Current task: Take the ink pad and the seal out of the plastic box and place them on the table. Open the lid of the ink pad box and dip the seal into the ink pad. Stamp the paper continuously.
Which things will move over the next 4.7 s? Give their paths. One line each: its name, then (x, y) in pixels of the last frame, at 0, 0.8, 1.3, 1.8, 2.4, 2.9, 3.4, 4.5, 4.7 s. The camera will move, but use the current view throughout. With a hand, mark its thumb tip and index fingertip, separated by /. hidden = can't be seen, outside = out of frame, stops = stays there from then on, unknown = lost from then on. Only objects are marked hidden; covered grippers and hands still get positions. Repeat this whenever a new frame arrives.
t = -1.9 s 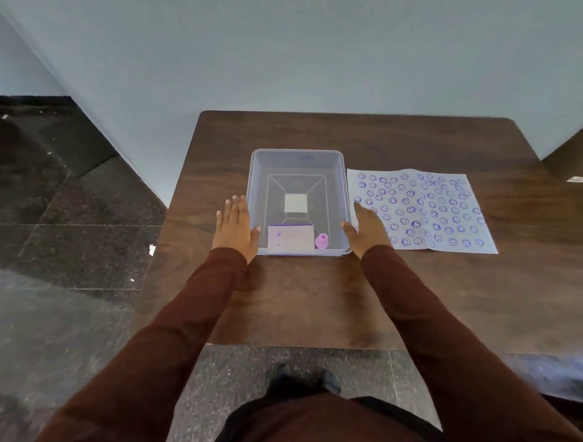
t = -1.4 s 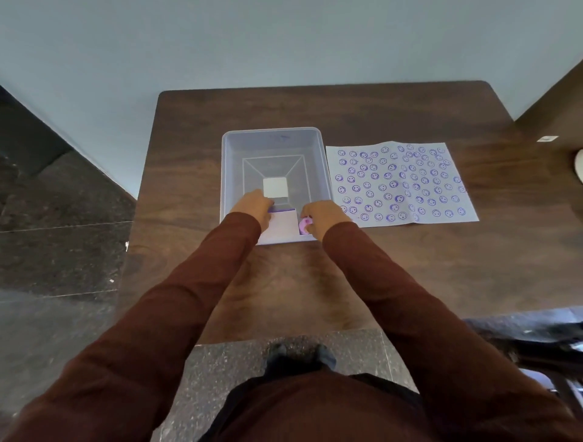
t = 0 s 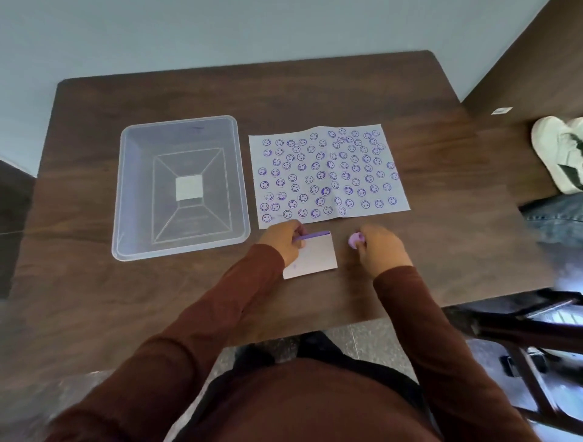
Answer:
white ink pad lid: (309, 255) (313, 252) (314, 254) (314, 259) (299, 272) (245, 284) (224, 289) stops
pink seal stamp: (357, 240) (357, 236) (357, 236) (357, 236) (357, 236) (357, 236) (335, 256) (317, 231) (303, 257)
pink stamp cap: (353, 242) (356, 240) (356, 240) (356, 240) (356, 240) (355, 240) (328, 261) (272, 262) (275, 262)
left hand: (300, 241)/(303, 235) (320, 267)/(302, 227) (320, 269)/(305, 231) (320, 275)/(306, 234) (311, 293)/(286, 258) (256, 303)/(230, 272) (305, 252)/(326, 269) (283, 275)/(272, 260) (289, 271)/(280, 257)
right hand: (364, 241)/(358, 244) (352, 248)/(362, 221) (351, 246)/(362, 218) (352, 248)/(361, 225) (351, 249)/(361, 220) (358, 240)/(357, 226) (332, 253)/(344, 254) (314, 233)/(316, 233) (305, 260)/(305, 255)

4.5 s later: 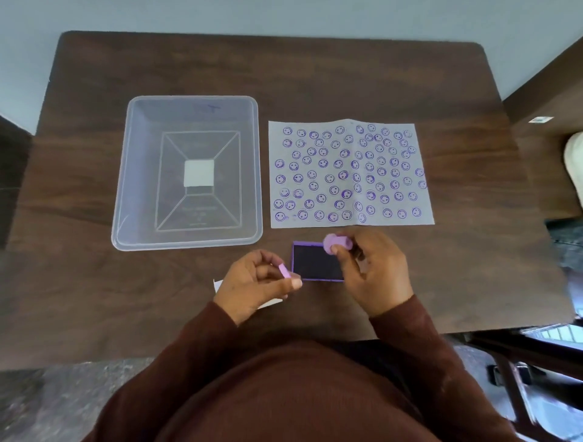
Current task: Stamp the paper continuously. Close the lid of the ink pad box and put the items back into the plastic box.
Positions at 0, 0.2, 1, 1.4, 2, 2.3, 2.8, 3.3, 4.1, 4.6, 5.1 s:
pink seal stamp: (337, 243) (315, 266) (444, 196) (424, 198) (423, 234) (328, 266) (340, 254) (337, 251) (388, 215) (408, 228) (379, 237)
pink stamp cap: (285, 272) (288, 273) (363, 238) (364, 239) (369, 218) (337, 192) (336, 203) (347, 209) (358, 238) (372, 228) (366, 237)
left hand: (295, 286)/(285, 270) (302, 284)/(294, 268) (379, 241)/(368, 223) (379, 242)/(368, 225) (380, 223)/(368, 215) (352, 201)/(341, 195) (345, 209)/(338, 199) (361, 214)/(348, 203) (369, 243)/(363, 225) (377, 242)/(378, 219) (368, 253)/(372, 229)
right hand: (334, 246)/(336, 246) (318, 268)/(319, 263) (443, 190)/(438, 189) (425, 197)/(422, 200) (412, 233)/(415, 232) (333, 268)/(326, 265) (341, 253)/(336, 248) (341, 249)/(334, 249) (393, 209)/(386, 211) (405, 232)/(409, 225) (372, 238)/(377, 234)

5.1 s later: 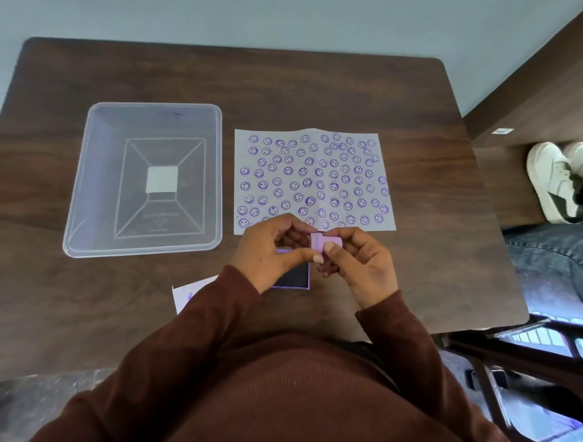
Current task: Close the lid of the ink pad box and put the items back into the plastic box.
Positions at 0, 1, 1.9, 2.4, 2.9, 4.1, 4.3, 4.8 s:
white ink pad lid: (193, 294) (219, 297) (286, 275) (283, 275) (282, 277) (281, 280) stops
pink seal stamp: (328, 242) (364, 262) stops
pink stamp cap: (315, 242) (358, 263) stops
left hand: (320, 258)/(319, 234) (245, 317)/(230, 273) (278, 296)/(278, 246) (251, 268)/(245, 247) (257, 260)/(257, 243) (254, 265)/(254, 257) (256, 267)/(258, 258) (256, 265)/(259, 257)
right hand: (325, 244)/(325, 239) (363, 262)/(372, 261) (302, 276)/(300, 269) (303, 277)/(304, 268) (306, 279)/(311, 270) (297, 268)/(313, 277) (298, 271)/(314, 280) (301, 273)/(307, 281)

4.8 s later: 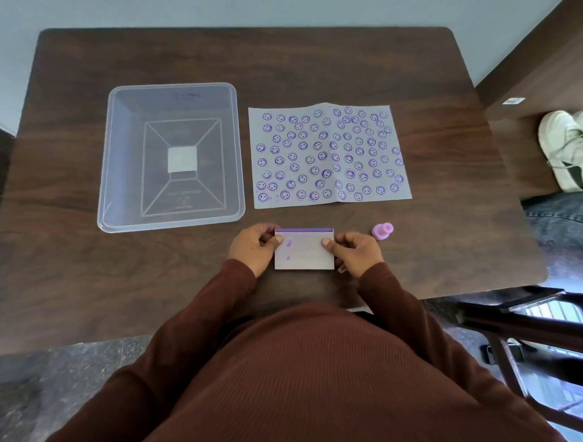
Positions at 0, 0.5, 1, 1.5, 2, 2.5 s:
purple ink pad: (304, 247) (304, 245) (268, 226) (161, 187) (178, 205) (180, 205)
white ink pad lid: (304, 251) (304, 249) (268, 230) (162, 191) (178, 208) (180, 208)
pink seal stamp: (383, 231) (383, 231) (377, 231) (279, 195) (214, 209) (216, 205)
pink stamp cap: (379, 232) (379, 232) (329, 216) (272, 198) (242, 204) (216, 209)
left hand: (278, 236)/(280, 229) (285, 238)/(283, 229) (245, 220)/(245, 210) (137, 184)/(132, 176) (157, 194)/(141, 190) (149, 189)/(132, 187)
right hand: (322, 241)/(330, 247) (322, 238)/(327, 245) (378, 236)/(378, 225) (273, 191)/(267, 188) (217, 196)/(212, 196) (230, 182)/(230, 172)

